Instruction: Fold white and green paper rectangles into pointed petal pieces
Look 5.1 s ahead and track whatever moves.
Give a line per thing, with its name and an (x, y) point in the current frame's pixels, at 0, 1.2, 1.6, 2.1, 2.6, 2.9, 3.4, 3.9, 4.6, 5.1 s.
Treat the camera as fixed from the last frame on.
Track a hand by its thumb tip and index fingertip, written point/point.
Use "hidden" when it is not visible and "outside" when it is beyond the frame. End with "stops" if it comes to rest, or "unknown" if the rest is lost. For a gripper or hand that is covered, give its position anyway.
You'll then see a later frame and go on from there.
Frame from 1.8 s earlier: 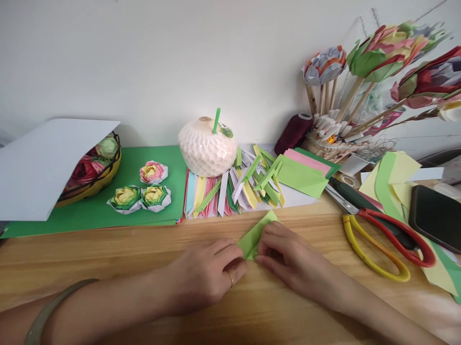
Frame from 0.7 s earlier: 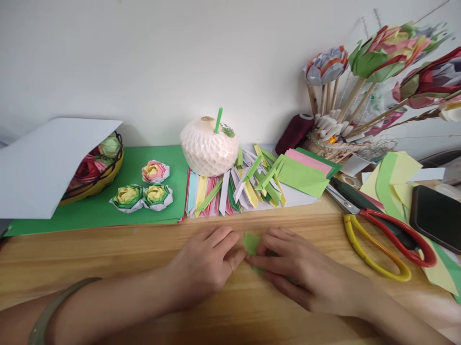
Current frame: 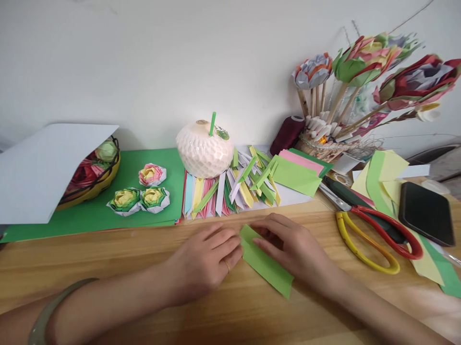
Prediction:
light green paper piece: (265, 262) (263, 278) (262, 278) (262, 279) (263, 280) (258, 279) (257, 279) (251, 241) stops
left hand: (237, 258)/(244, 250) (240, 251)/(244, 244) (234, 253)/(245, 244) (234, 254)/(246, 245) (235, 252)/(242, 246) (234, 250)/(243, 246) (233, 249)/(245, 243) (240, 261)/(241, 261) (239, 266)/(236, 272) (245, 268)/(234, 269)
right hand: (258, 237)/(250, 230) (255, 246)/(254, 249) (255, 249)/(256, 255) (254, 250)/(256, 257) (257, 250)/(245, 247) (270, 250)/(256, 253) (281, 284)/(270, 293) (259, 262)/(255, 268) (260, 253)/(263, 265) (260, 254)/(259, 262)

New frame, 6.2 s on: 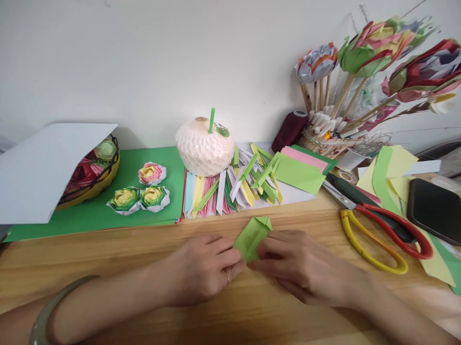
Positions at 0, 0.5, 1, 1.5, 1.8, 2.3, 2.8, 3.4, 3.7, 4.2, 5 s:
light green paper piece: (251, 240) (252, 240) (251, 242) (253, 242) (266, 265) (266, 268) (261, 272) stops
left hand: (241, 267)/(234, 269) (241, 263)/(230, 269) (237, 263)/(233, 266) (239, 257)/(242, 252) (239, 257)/(245, 250) (238, 259)/(249, 249) (239, 256)/(245, 249) (234, 259)/(247, 246) (234, 259)/(246, 247) (236, 258)/(246, 247) (238, 257)/(243, 252)
right hand: (272, 267)/(251, 270) (262, 269)/(252, 267) (274, 258)/(272, 274) (263, 273)/(254, 278) (265, 239)/(264, 238) (263, 237)/(264, 248) (262, 244)/(256, 249) (264, 252)/(254, 252) (264, 253)/(259, 254) (274, 243)/(268, 250) (267, 246)/(259, 249)

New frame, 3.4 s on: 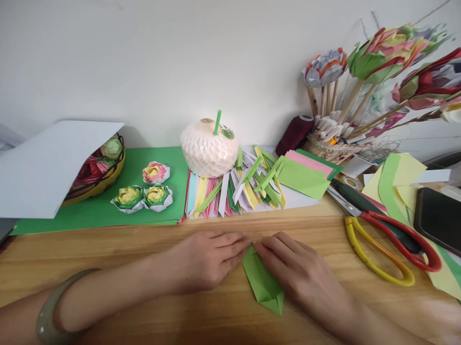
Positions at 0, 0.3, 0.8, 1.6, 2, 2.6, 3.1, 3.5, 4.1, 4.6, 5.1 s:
light green paper piece: (262, 279) (262, 279) (264, 276) (264, 276) (254, 255) (251, 252) (248, 245) stops
left hand: (236, 262)/(248, 250) (236, 263)/(247, 251) (237, 262)/(248, 251) (239, 261)/(245, 256) (236, 260)/(228, 266) (232, 263)/(226, 267) (233, 251)/(230, 258) (234, 252)/(231, 256) (234, 243)/(232, 255) (232, 240)/(230, 252) (229, 242)/(229, 252)
right hand: (267, 256)/(256, 256) (266, 258)/(260, 258) (277, 248)/(270, 255) (269, 250)/(260, 254) (280, 240)/(282, 245) (276, 252)/(280, 267) (270, 255)/(271, 266) (270, 248)/(271, 261) (268, 246)/(271, 260) (269, 242)/(269, 255) (270, 244)/(270, 255)

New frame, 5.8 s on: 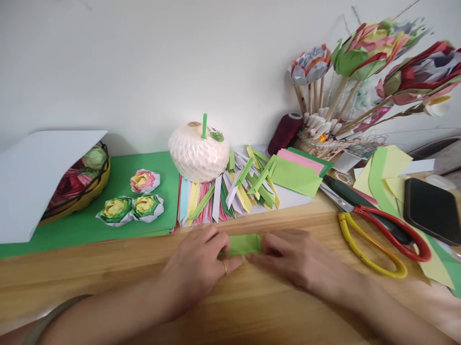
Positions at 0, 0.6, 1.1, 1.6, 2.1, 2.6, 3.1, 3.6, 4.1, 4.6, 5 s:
light green paper piece: (243, 244) (243, 247) (242, 247) (241, 246) (238, 246) (237, 245) (239, 269) (233, 266) (238, 246) stops
left hand: (237, 251)/(224, 256) (235, 260)/(227, 267) (240, 261)/(227, 267) (236, 258)/(222, 262) (228, 256)/(217, 259) (220, 256)/(212, 261) (224, 249)/(233, 244) (227, 248)/(236, 242) (225, 246)/(228, 241) (223, 249)/(221, 248) (220, 242)/(219, 253)
right hand: (261, 261)/(254, 259) (258, 272)/(248, 267) (262, 269)/(249, 265) (270, 268)/(253, 267) (278, 260)/(253, 261) (280, 262)/(266, 268) (274, 323)/(238, 329) (255, 260)/(242, 250) (258, 251)/(249, 242) (254, 251)/(252, 245) (255, 243)/(255, 250)

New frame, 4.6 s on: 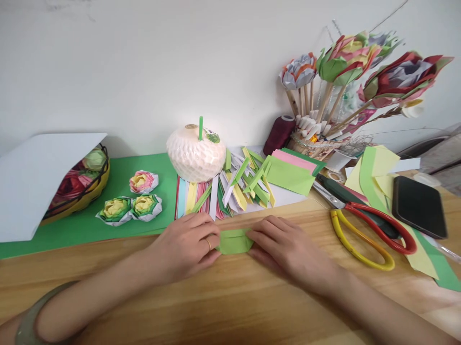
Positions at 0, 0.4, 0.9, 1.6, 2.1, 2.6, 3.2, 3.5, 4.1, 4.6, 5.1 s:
light green paper piece: (234, 241) (234, 239) (233, 236) (232, 237) (232, 238) (233, 239) (239, 235) (237, 239) (238, 237) (248, 232) (237, 245)
left hand: (220, 246)/(218, 245) (217, 239)/(217, 249) (217, 238)/(215, 246) (215, 236)/(214, 244) (214, 237)/(214, 246) (214, 237)/(215, 246) (225, 248)/(236, 241) (236, 269)/(236, 239) (232, 279)/(231, 250) (228, 283)/(232, 259) (225, 285)/(230, 259)
right hand: (250, 247)/(248, 242) (251, 239)/(252, 246) (247, 235)/(252, 245) (248, 233)/(252, 244) (247, 235)/(252, 247) (248, 237)/(252, 246) (254, 233)/(244, 234) (247, 258)/(236, 232) (254, 302)/(247, 230) (245, 310)/(225, 243) (260, 336)/(229, 250)

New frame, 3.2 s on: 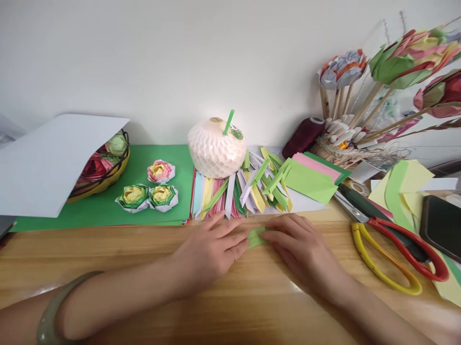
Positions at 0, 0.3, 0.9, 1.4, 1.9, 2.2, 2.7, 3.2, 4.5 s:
light green paper piece: (254, 238) (252, 241) (252, 239) (264, 235) (252, 248) (253, 248) (253, 248) (255, 250) (248, 250)
left hand: (241, 249)/(251, 243) (250, 272)/(251, 242) (245, 282)/(245, 252) (240, 286)/(245, 261) (238, 287)/(244, 261) (237, 291)/(244, 262) (238, 291)/(244, 264) (239, 281)/(244, 262) (236, 244)/(232, 254)
right hand: (270, 238)/(260, 237) (262, 263)/(252, 234) (266, 308)/(262, 234) (258, 315)/(241, 245) (271, 344)/(244, 252) (277, 337)/(247, 258) (269, 336)/(243, 262) (286, 253)/(270, 248) (259, 243)/(260, 248)

